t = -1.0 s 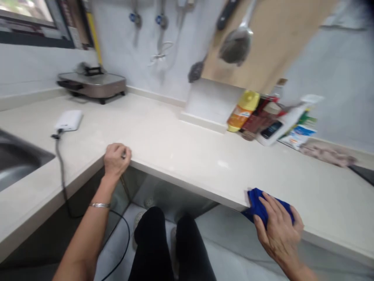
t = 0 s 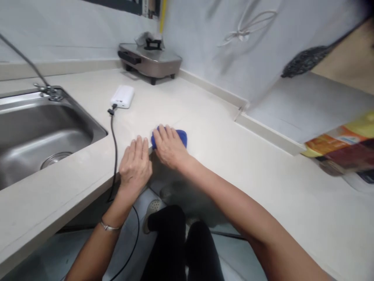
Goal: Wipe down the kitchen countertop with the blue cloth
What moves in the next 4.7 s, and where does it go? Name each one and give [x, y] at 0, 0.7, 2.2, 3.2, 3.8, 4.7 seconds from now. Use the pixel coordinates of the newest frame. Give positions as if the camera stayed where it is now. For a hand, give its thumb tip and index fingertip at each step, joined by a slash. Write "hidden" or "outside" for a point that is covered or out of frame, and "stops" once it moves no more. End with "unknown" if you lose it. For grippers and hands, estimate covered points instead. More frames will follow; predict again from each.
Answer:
blue cloth: [169, 139] [262, 205] [242, 154] outside outside outside
left hand: [146, 162]/[147, 139] [147, 159]/[149, 140] [187, 147]/[189, 138] [361, 196]/[329, 180] [321, 169]/[313, 168] [298, 158]/[282, 146]
right hand: [155, 148]/[153, 131] [247, 219]/[244, 192] [233, 158]/[231, 142] [353, 225]/outside outside outside

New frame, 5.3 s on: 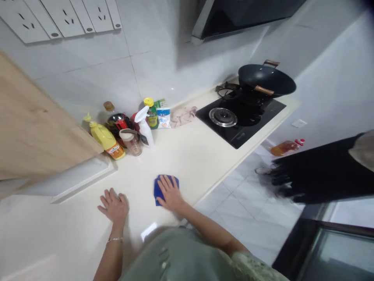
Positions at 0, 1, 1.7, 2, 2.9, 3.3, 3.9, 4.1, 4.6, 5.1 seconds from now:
blue cloth: [165, 190] [199, 164] [165, 140] [192, 132] [151, 182] [83, 237] [39, 222] [39, 201] outside outside
left hand: [119, 194]/[110, 189] [54, 247]/[57, 240] [69, 232]/[72, 226] [70, 232]/[72, 226] [57, 247]/[65, 236] outside outside outside outside outside
right hand: [156, 198]/[158, 180] [192, 165]/[198, 156] [162, 143]/[161, 135] [188, 133]/[192, 127] [142, 184]/[150, 172] [77, 250]/[79, 229] [32, 233]/[34, 216] [29, 209]/[37, 193] outside outside

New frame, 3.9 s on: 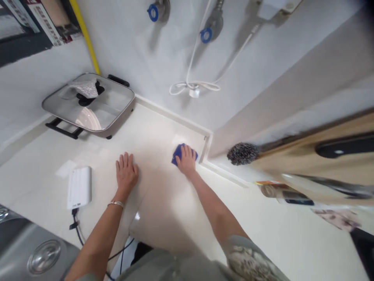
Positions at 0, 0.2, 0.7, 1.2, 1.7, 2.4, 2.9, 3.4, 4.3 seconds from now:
blue cloth: [183, 155] [189, 140] [161, 125] [128, 148] [171, 207] [268, 263] [229, 248] [285, 264] [187, 188]
left hand: [136, 166]/[132, 155] [135, 166]/[132, 156] [135, 168]/[133, 156] [132, 169]/[125, 158] [141, 174]/[145, 167] [154, 173]/[157, 168] [160, 175]/[162, 171] [152, 189]/[153, 184] [122, 244]/[126, 232]
right hand: [178, 156]/[183, 147] [183, 140]/[190, 134] [152, 122]/[162, 118] [121, 160]/[117, 150] [165, 220]/[163, 200] [257, 257]/[267, 249] [219, 246]/[231, 233] [275, 257]/[287, 252] [177, 191]/[185, 177]

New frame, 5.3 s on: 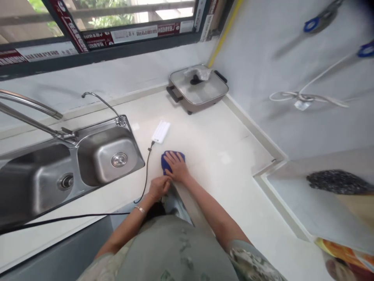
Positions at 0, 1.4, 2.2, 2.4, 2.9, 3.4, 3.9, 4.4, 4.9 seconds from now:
blue cloth: [172, 162] [225, 193] [241, 157] [254, 152] [246, 128] [213, 110] [191, 126] [193, 167] [224, 178]
left hand: [167, 182]/[171, 182] [220, 206]/[232, 195] [244, 169]/[254, 163] [258, 164]/[266, 159] [249, 135]/[253, 131] [219, 115]/[219, 108] [198, 132]/[196, 123] [198, 179]/[203, 168] [226, 190]/[236, 184]
right hand: [167, 169]/[165, 157] [235, 236]/[233, 226] [221, 214]/[223, 200] [221, 212]/[225, 200] [219, 213]/[223, 202] [219, 215]/[221, 205] [222, 214]/[222, 203] [225, 217]/[223, 206] [227, 236]/[230, 223]

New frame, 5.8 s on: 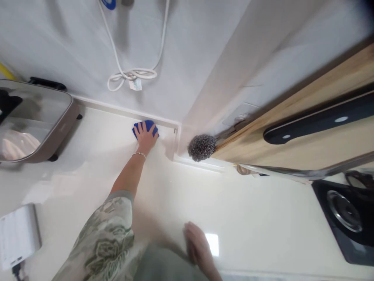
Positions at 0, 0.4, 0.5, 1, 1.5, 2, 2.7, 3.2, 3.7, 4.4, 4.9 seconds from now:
blue cloth: [146, 130] [164, 143] [162, 147] [176, 196] [189, 212] [109, 210] [208, 245] [239, 241] [192, 237] [190, 235] [285, 235]
left hand: [158, 132]/[155, 124] [171, 150]/[173, 142] [170, 155]/[172, 147] [184, 208]/[188, 196] [195, 226]/[200, 212] [124, 212]/[116, 199] [211, 272]/[221, 257] [241, 265]/[252, 256] [195, 257]/[204, 242] [148, 228]/[150, 214] [179, 219]/[180, 212]
right hand: [193, 241]/[185, 232] [195, 241]/[185, 233] [195, 242]/[185, 233] [199, 247]/[191, 241] [223, 256]/[215, 255] [222, 253]/[215, 253] [246, 265]/[237, 262] outside [223, 262]/[219, 246] [183, 242]/[186, 223] [279, 233]/[286, 226]

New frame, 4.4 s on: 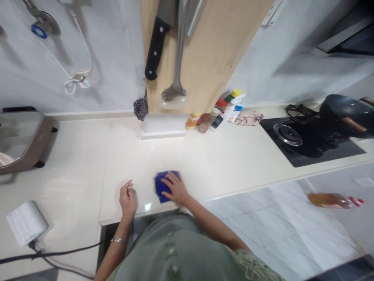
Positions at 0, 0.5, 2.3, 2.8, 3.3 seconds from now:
blue cloth: [167, 186] [242, 165] [283, 171] [268, 145] [237, 129]
left hand: [129, 189]/[130, 181] [155, 178]/[157, 174] [155, 177]/[156, 176] unknown
right hand: [162, 192]/[161, 179] [237, 165]/[242, 159] [277, 170]/[284, 168] [262, 143]/[271, 143] [232, 129]/[239, 126]

